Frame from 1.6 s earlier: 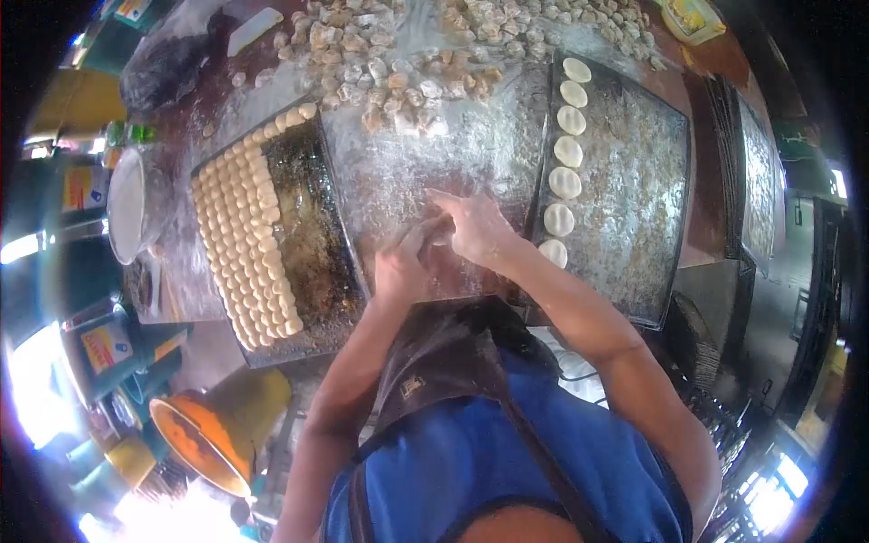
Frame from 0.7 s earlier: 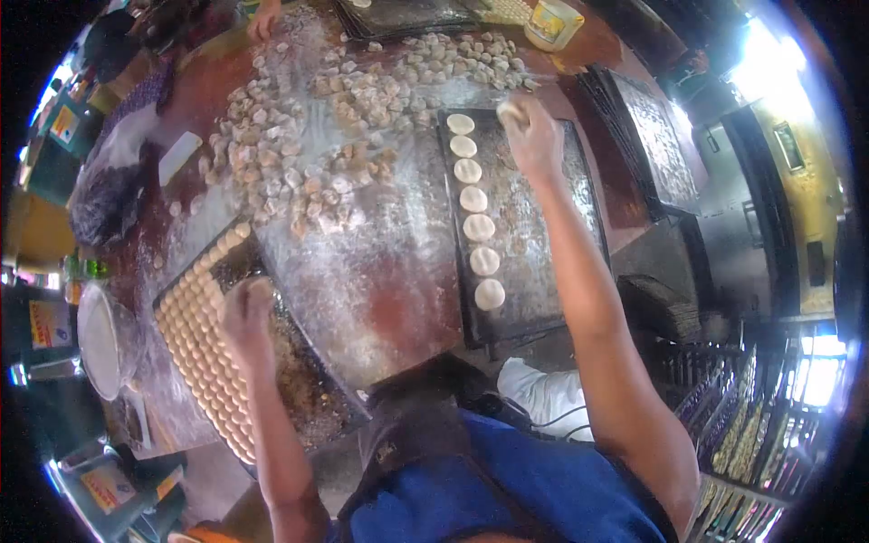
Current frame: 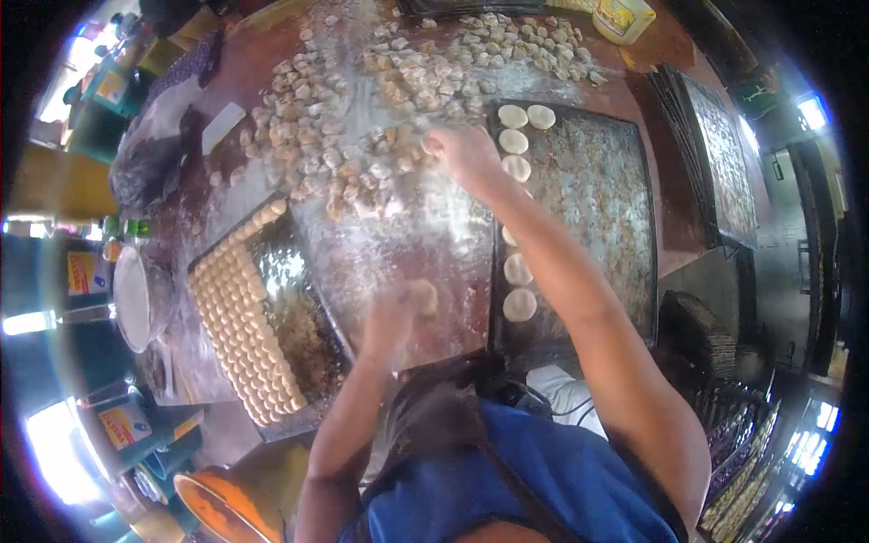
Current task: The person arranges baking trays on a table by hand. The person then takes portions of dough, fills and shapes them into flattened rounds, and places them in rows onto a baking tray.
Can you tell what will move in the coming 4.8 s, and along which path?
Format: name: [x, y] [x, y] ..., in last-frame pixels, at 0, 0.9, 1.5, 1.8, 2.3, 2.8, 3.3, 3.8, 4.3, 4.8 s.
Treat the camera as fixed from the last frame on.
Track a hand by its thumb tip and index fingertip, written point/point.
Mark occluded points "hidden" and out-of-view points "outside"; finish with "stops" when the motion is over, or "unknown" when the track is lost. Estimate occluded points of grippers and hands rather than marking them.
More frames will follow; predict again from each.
pale dough round: [422, 297] [406, 301] [408, 293] [460, 243] [563, 144] [563, 118] stops
pale dough round: hidden hidden hidden hidden hidden [393, 313] [373, 285] [362, 323] [410, 293] [396, 303]
left hand: [422, 292]/[418, 283] [389, 317]/[397, 294] [410, 314]/[410, 294] [308, 308]/[306, 293] [254, 275]/[257, 270] [390, 316]/[392, 302] [376, 290]/[382, 286] [363, 310]/[371, 298] [398, 304]/[396, 283] [371, 323]/[371, 299]
right hand: [440, 150]/[434, 145] [410, 309]/[408, 293] [413, 297]/[404, 280] [347, 288]/[363, 247] [558, 146]/[566, 131] [547, 121]/[554, 112] [385, 276]/[385, 255] [379, 335]/[362, 320] [411, 295]/[408, 277] [382, 302]/[383, 284]

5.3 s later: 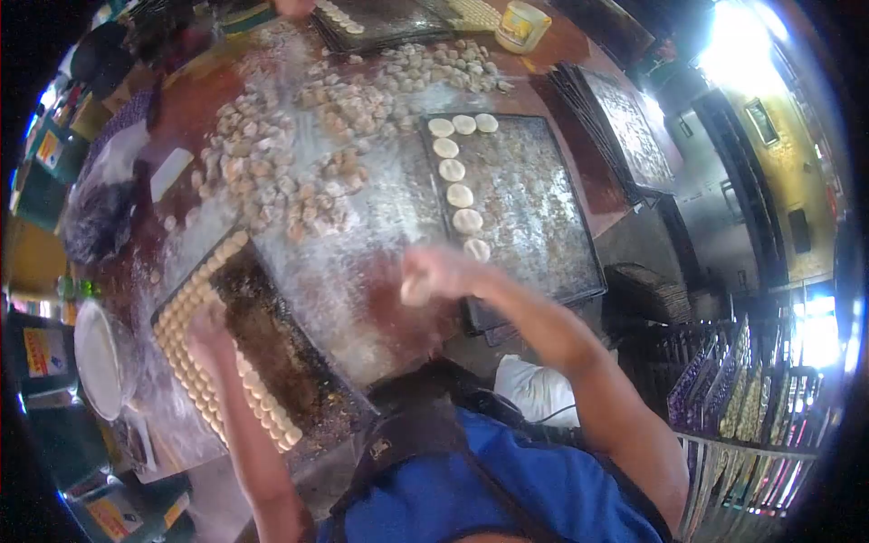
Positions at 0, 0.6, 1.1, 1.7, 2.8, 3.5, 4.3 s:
pale dough round: [414, 288] [505, 122] stops
pale dough round: hidden [389, 301] [341, 301] [385, 314] hidden [523, 125] [526, 125]
pale dough round: hidden hidden hidden hidden hidden [355, 266] [330, 314]
left hand: [217, 309]/[212, 307] [388, 299]/[384, 296] [345, 308]/[350, 301] [378, 329]/[376, 302] [266, 313]/[258, 299] [330, 280]/[326, 272] [331, 322]/[334, 310]
right hand: [410, 292]/[410, 274] [491, 125]/[496, 122] [357, 277]/[358, 270] [387, 314]/[379, 305] [336, 284]/[348, 255] [518, 125]/[522, 117] [345, 290]/[338, 274]

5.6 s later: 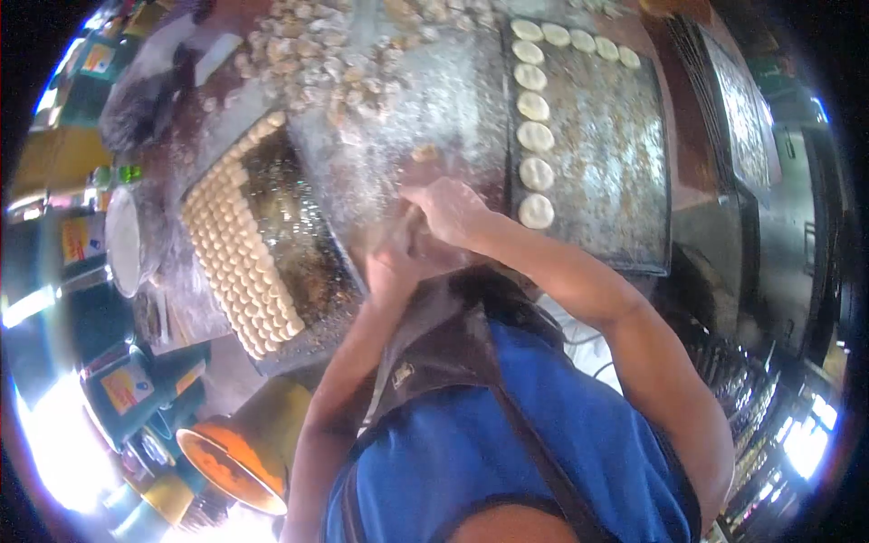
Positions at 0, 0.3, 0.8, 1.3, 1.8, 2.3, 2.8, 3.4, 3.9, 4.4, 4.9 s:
pale dough round: [415, 214] [466, 166] [556, 88] [550, 60] [558, 60] stops
pale dough round: hidden hidden hidden [327, 247] [351, 207] [385, 219] [417, 205] [489, 147] [557, 98] [553, 78] [563, 85]
pale dough round: hidden hidden hidden hidden hidden hidden hidden hidden hidden [365, 234] [328, 217]
left hand: [406, 236]/[414, 215] [309, 208]/[306, 190] [226, 162]/[221, 155] [317, 243]/[320, 233] [335, 210]/[351, 201] [375, 231]/[375, 206] [397, 221]/[396, 201] [302, 312]/[299, 300] [245, 274]/[241, 263] [361, 231]/[368, 221] [339, 216]/[354, 207]
right hand: [421, 217]/[414, 204] [362, 197]/[375, 158] [529, 91]/[541, 75] [524, 66]/[525, 52] [352, 221]/[347, 197] [377, 232]/[374, 214] [428, 203]/[412, 191] [348, 192]/[368, 159] [536, 106]/[548, 92] [508, 73]/[520, 69] [341, 212]/[337, 190]

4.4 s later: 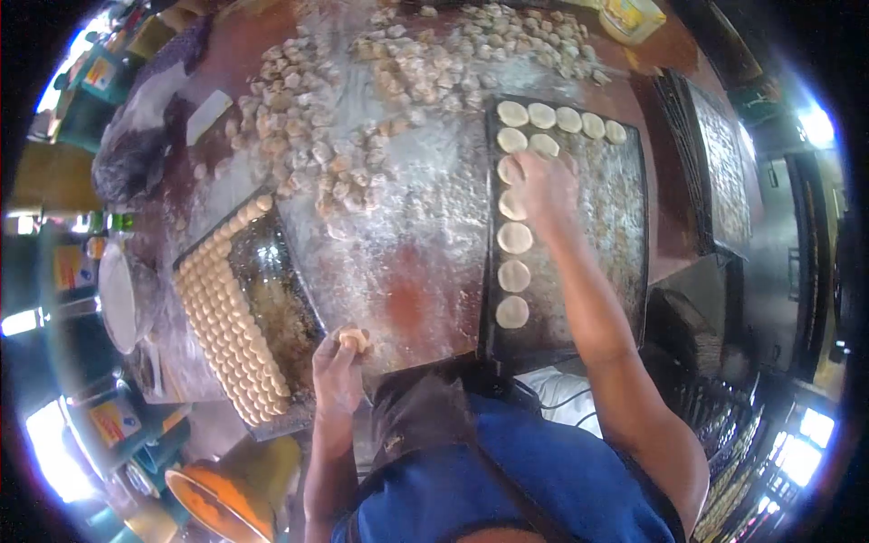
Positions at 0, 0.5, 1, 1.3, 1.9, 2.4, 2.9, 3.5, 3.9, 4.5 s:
pale dough round: [353, 339] [326, 314] [376, 337] [400, 317] [392, 314] [394, 308] [386, 291] [547, 209] stops
pale dough round: hidden hidden hidden hidden hidden hidden hidden [306, 326] [326, 329] [335, 343]
left hand: [350, 334]/[355, 322] [328, 319]/[342, 309] [367, 349]/[373, 328] [390, 328]/[391, 312] [379, 328]/[376, 311] [385, 329]/[382, 306] [288, 411]/[284, 404] [291, 328]/[291, 313] [330, 327]/[330, 312] [324, 351]/[332, 334]
right hand: [492, 173]/[505, 165] [331, 321]/[326, 301] [379, 343]/[374, 335] [400, 325]/[399, 309] [402, 321]/[392, 307] [397, 317]/[383, 297] [364, 311]/[381, 288] [538, 222]/[547, 200] [427, 198]/[421, 184] [332, 364]/[332, 340]

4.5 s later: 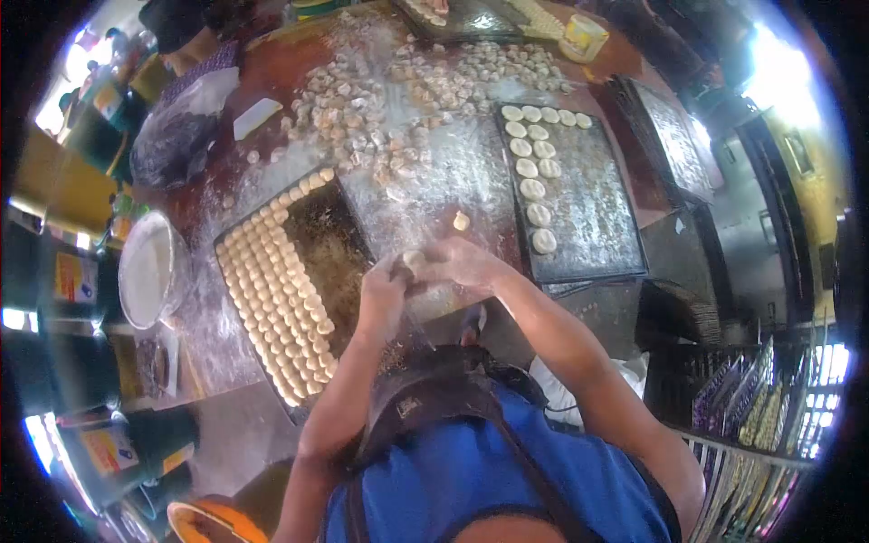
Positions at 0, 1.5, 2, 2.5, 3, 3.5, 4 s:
pale dough round: [411, 262] [434, 252] [462, 270] [557, 186] stops
pale dough round: [462, 221] [462, 221] [462, 221] [448, 213] [436, 249] [424, 268] [461, 258]
left hand: [407, 262]/[413, 248] [434, 279]/[431, 260] [402, 278]/[403, 268] [451, 216]/[448, 208] [439, 236]/[430, 239] [418, 267]/[426, 255] [441, 269]/[444, 246]
right hand: [416, 270]/[410, 257] [436, 253]/[429, 236] [461, 272]/[462, 254] [544, 200]/[551, 182] [424, 159]/[423, 153] [430, 266]/[423, 249] [467, 259]/[458, 243]

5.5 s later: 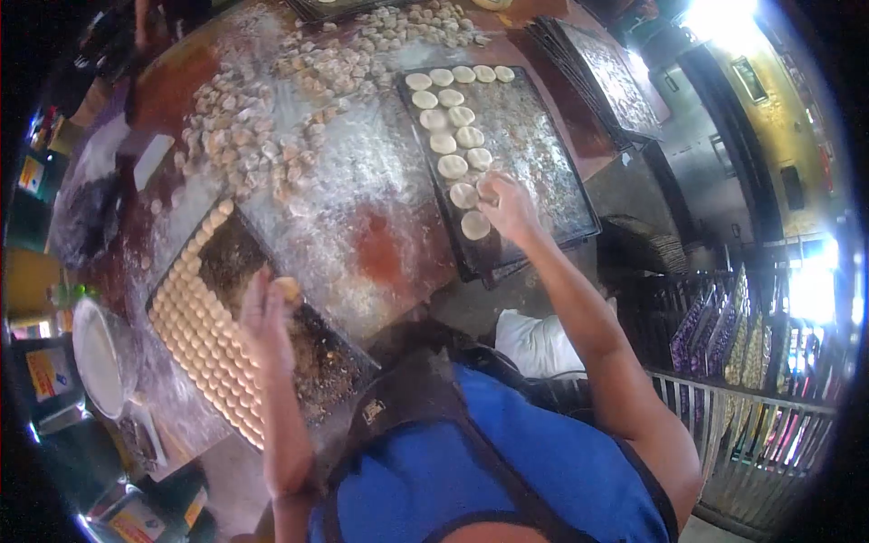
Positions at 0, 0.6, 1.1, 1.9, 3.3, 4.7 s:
pale dough round: [285, 289] [372, 282] [342, 289] [368, 262] hidden [496, 227]
left hand: [272, 286]/[270, 275] [360, 270]/[359, 268] [333, 297]/[336, 276] [354, 276]/[351, 257] [262, 366]/[251, 352] [263, 362]/[254, 349]
right hand: [481, 194]/[488, 184] [312, 160]/[298, 154] [349, 292]/[341, 273] [379, 257]/[367, 249] [572, 294]/[578, 268] [503, 226]/[507, 213]

